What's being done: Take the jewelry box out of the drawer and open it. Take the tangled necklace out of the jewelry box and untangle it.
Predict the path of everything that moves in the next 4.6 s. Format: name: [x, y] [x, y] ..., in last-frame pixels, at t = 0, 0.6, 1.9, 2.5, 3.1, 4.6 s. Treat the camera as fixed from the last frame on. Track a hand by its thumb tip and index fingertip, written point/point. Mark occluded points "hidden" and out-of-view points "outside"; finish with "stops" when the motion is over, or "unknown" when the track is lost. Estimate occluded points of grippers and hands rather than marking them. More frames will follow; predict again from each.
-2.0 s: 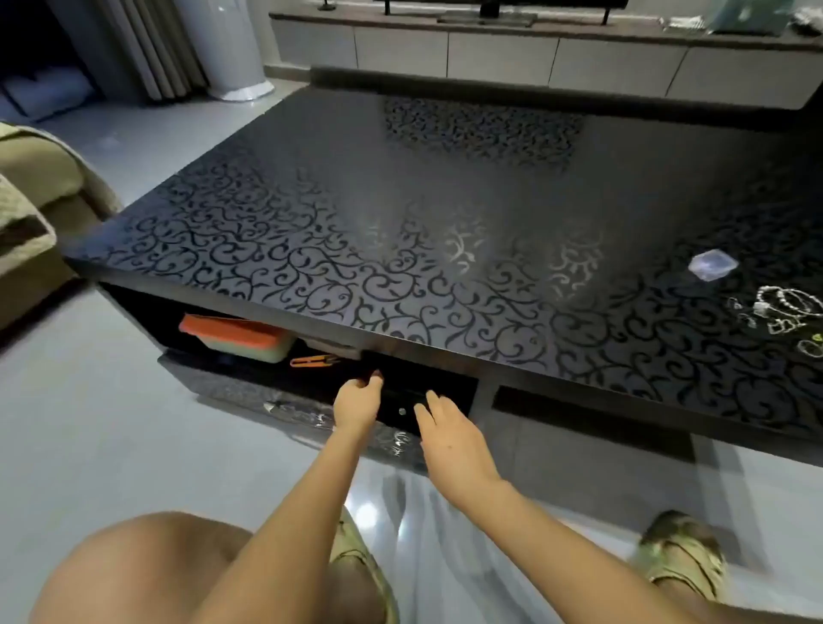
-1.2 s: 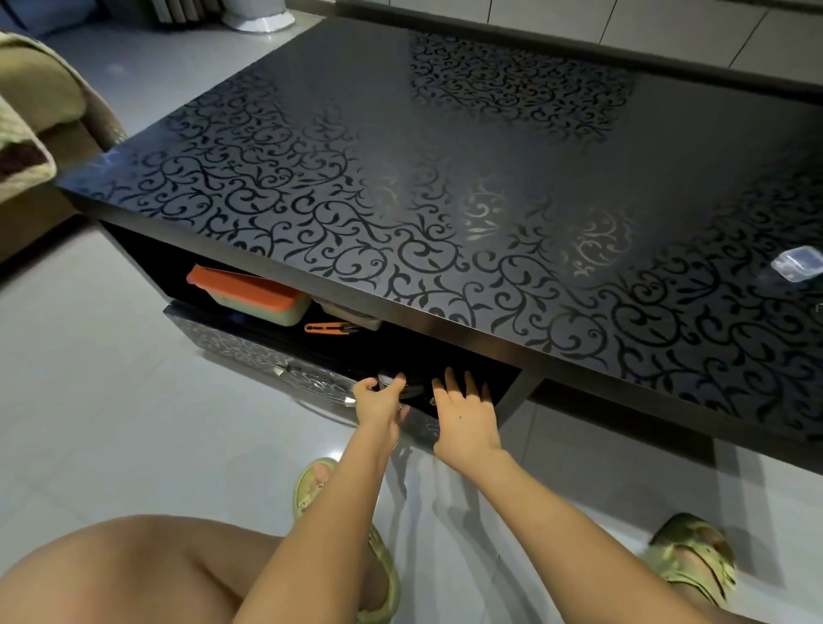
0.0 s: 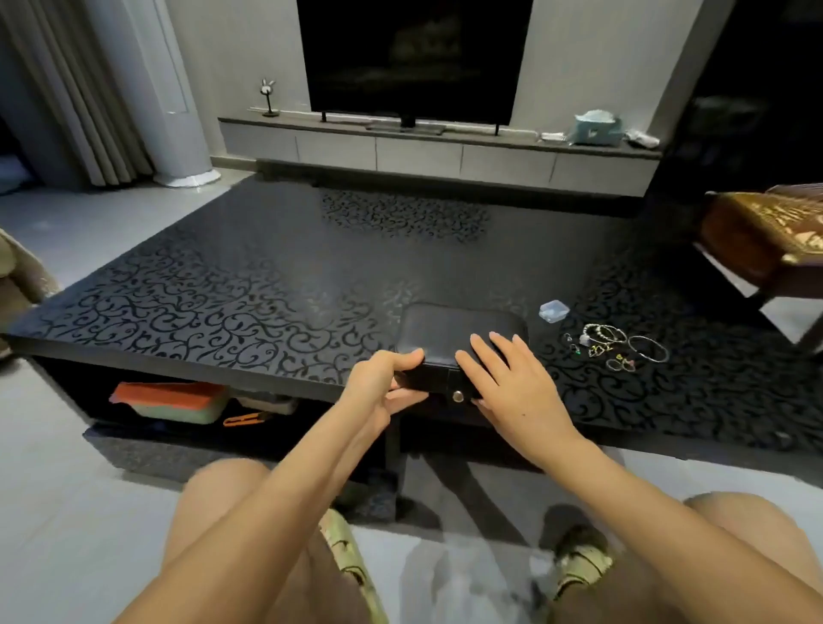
black jewelry box with white lining: [459, 350] [483, 341] [479, 324] [485, 326] [482, 328] [462, 296]
tangled gold and silver chains with silver pendant: hidden hidden hidden [489, 342] [484, 341] [505, 229]
left hand: [425, 360]/[423, 361] [465, 336]/[435, 336] [442, 286]/[449, 285] [434, 268]/[449, 288] [450, 287]/[437, 269] [428, 264]/[411, 247]
right hand: [491, 402]/[469, 352] [507, 380]/[493, 342] [490, 343]/[495, 333] [502, 253]/[498, 255] [489, 329]/[497, 338] [509, 210]/[504, 214]

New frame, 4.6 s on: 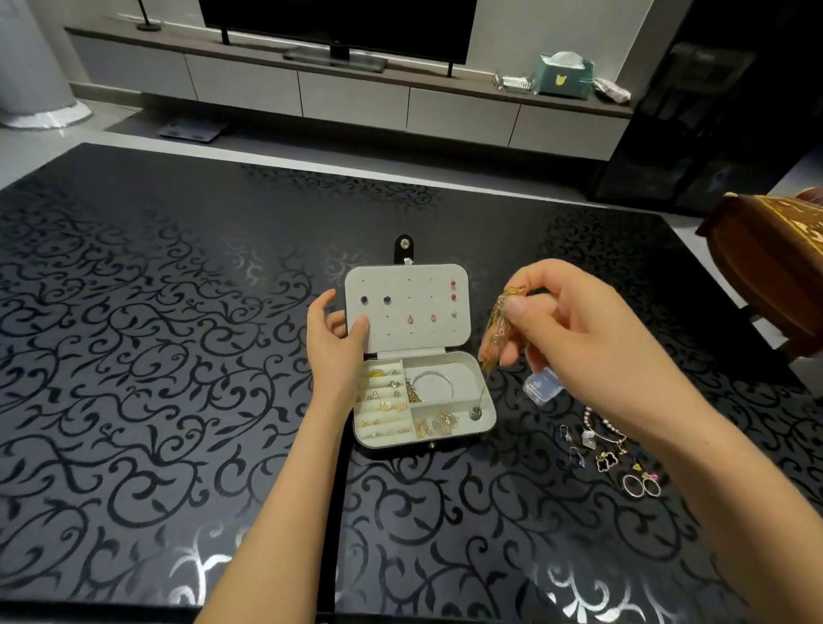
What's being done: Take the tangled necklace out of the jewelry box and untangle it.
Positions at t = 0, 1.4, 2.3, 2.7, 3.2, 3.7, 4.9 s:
tangled gold and silver chains with silver pendant: [496, 335] [490, 476] [484, 510] [477, 509] [475, 482] stops
tangled thin chains with black pendant: [411, 390] [411, 390] [411, 390] [411, 390] [411, 390] [409, 363] [423, 329]
left hand: [361, 319]/[334, 289] [391, 368]/[417, 347] [370, 503]/[419, 504] [393, 484]/[443, 466] [356, 431]/[386, 410] [343, 359]/[368, 352] [366, 362]/[388, 351]
right hand: [503, 295]/[495, 306] [521, 459]/[522, 465] [519, 557]/[491, 519] [540, 542]/[502, 481] [461, 383]/[457, 384] [405, 364]/[402, 355] [424, 331]/[425, 338]

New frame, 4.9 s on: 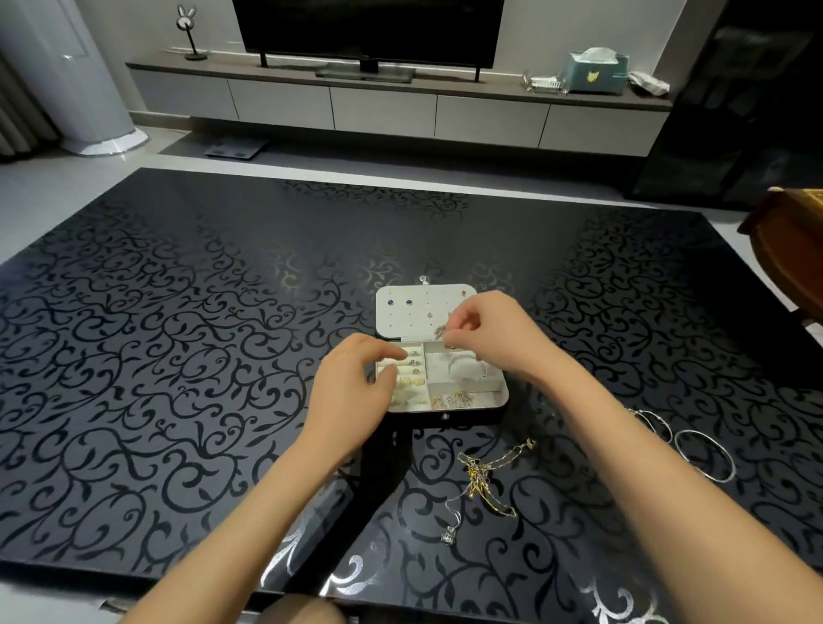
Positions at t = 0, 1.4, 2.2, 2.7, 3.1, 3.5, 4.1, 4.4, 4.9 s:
black jewelry box with white lining: [435, 350] [435, 351] [435, 351] [434, 347] [436, 344] [434, 318] [434, 311] stops
tangled gold and silver chains with silver pendant: [478, 477] [478, 477] [478, 477] [478, 477] [478, 477] [478, 477] [478, 477] [523, 469] [502, 481]
tangled thin chains with black pendant: [441, 335] [360, 451] [351, 440] stops
tangled necklace with clear pendant: [459, 400] [459, 400] [459, 400] [455, 404] [479, 361] [541, 358] [555, 521] [555, 525] [551, 508]
left hand: [388, 366]/[409, 356] [312, 391]/[316, 401] [336, 380]/[337, 371] [420, 433]/[429, 416] [422, 412]/[431, 410] [412, 379]/[424, 378] [493, 453]/[483, 452] [505, 505]/[502, 468] [478, 452]/[458, 414]
right hand: [444, 336]/[445, 343] [424, 445]/[412, 452] [479, 402]/[470, 398] [462, 391]/[455, 386] [481, 351]/[486, 356] [559, 341]/[564, 346] [560, 501]/[566, 504] [565, 499]/[567, 497] [563, 462]/[546, 448]

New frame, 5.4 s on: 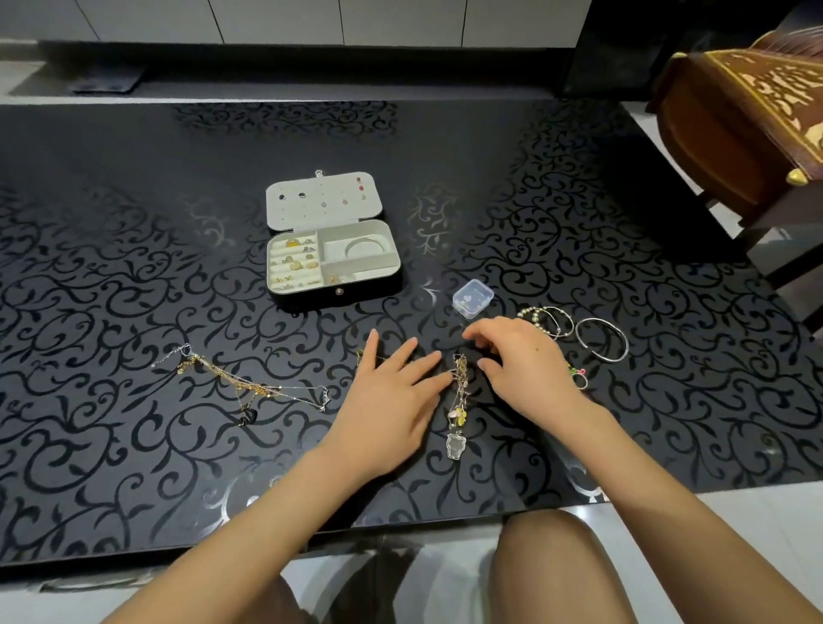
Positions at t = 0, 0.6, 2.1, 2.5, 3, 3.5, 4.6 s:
tangled gold and silver chains with silver pendant: hidden hidden [356, 397] [351, 408] [353, 415] [357, 400] [365, 401]
tangled necklace with clear pendant: [458, 408] [455, 409] [453, 446] stops
left hand: [432, 398]/[439, 384] [425, 381]/[433, 371] [326, 388]/[342, 371] [312, 416]/[356, 401] [344, 388]/[352, 382] [387, 370]/[386, 371] [396, 368]/[387, 362]
right hand: [480, 357]/[462, 333] [478, 385]/[459, 362] [391, 350]/[385, 343] [377, 403]/[381, 376] [383, 371]/[375, 358] [403, 328]/[407, 341] [385, 374]/[394, 382]

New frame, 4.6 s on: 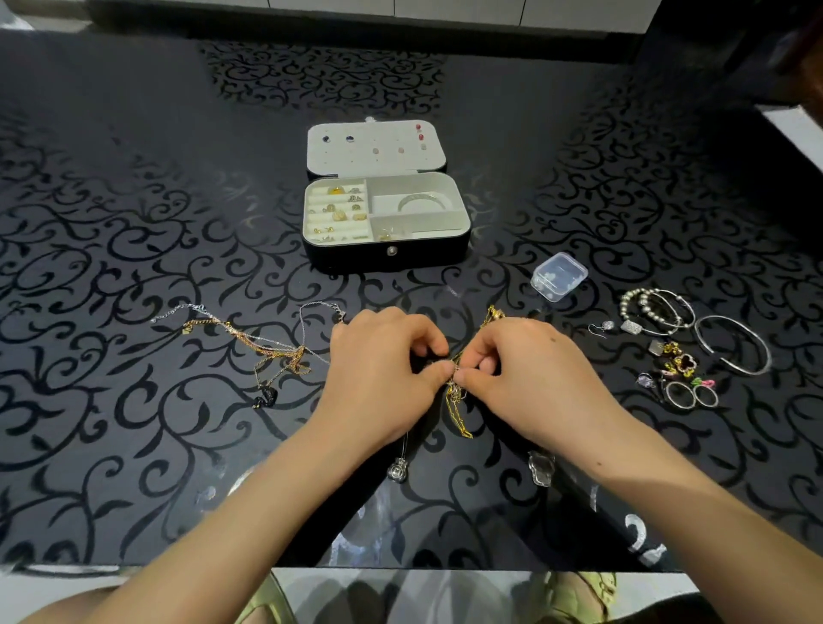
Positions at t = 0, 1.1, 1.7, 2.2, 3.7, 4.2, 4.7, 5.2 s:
tangled gold and silver chains with silver pendant: [453, 390] [455, 382] [452, 390] [455, 391] [445, 428] [447, 424] [451, 405] [451, 413]
left hand: [461, 353]/[450, 345] [434, 352]/[467, 345] [435, 361]/[448, 354] [390, 386]/[443, 389] [433, 386]/[427, 392] [408, 410]/[446, 419] [405, 408]/[436, 419] [448, 413]/[429, 408]
right hand: [446, 360]/[460, 372] [513, 402]/[490, 412] [478, 394]/[489, 408] [479, 363]/[477, 378] [503, 465]/[462, 461] [443, 403]/[455, 399] [493, 347]/[505, 359] [434, 384]/[449, 391]

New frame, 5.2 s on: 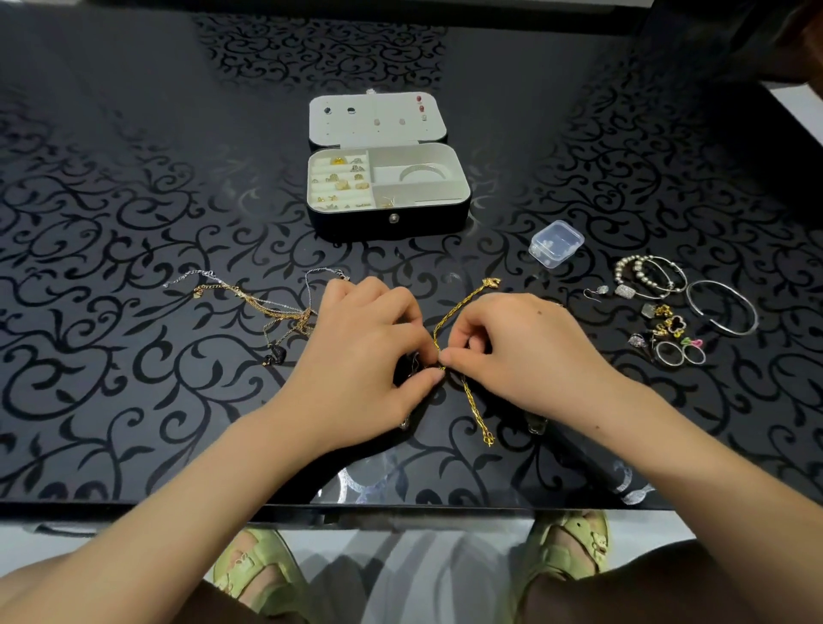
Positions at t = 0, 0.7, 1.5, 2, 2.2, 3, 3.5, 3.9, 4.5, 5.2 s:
tangled gold and silver chains with silver pendant: [451, 369] [451, 358] [470, 360] [468, 350] [467, 348] [459, 340] [457, 339] [465, 329] [461, 340] [465, 347]
left hand: [449, 367]/[431, 365] [428, 366]/[421, 373] [453, 369]/[442, 367] [452, 327]/[457, 343] [451, 320]/[453, 334] [467, 323]/[472, 302] [464, 315]/[475, 289] [444, 304]/[457, 289] [465, 305]/[463, 325] [488, 310]/[490, 323]
right hand: [435, 343]/[450, 349] [484, 301]/[496, 321] [495, 351]/[512, 370] [496, 341]/[507, 355] [490, 335]/[497, 347] [474, 335]/[478, 344] [464, 338]/[480, 354] [501, 330]/[505, 335] [490, 331]/[486, 333] [462, 334]/[476, 345]

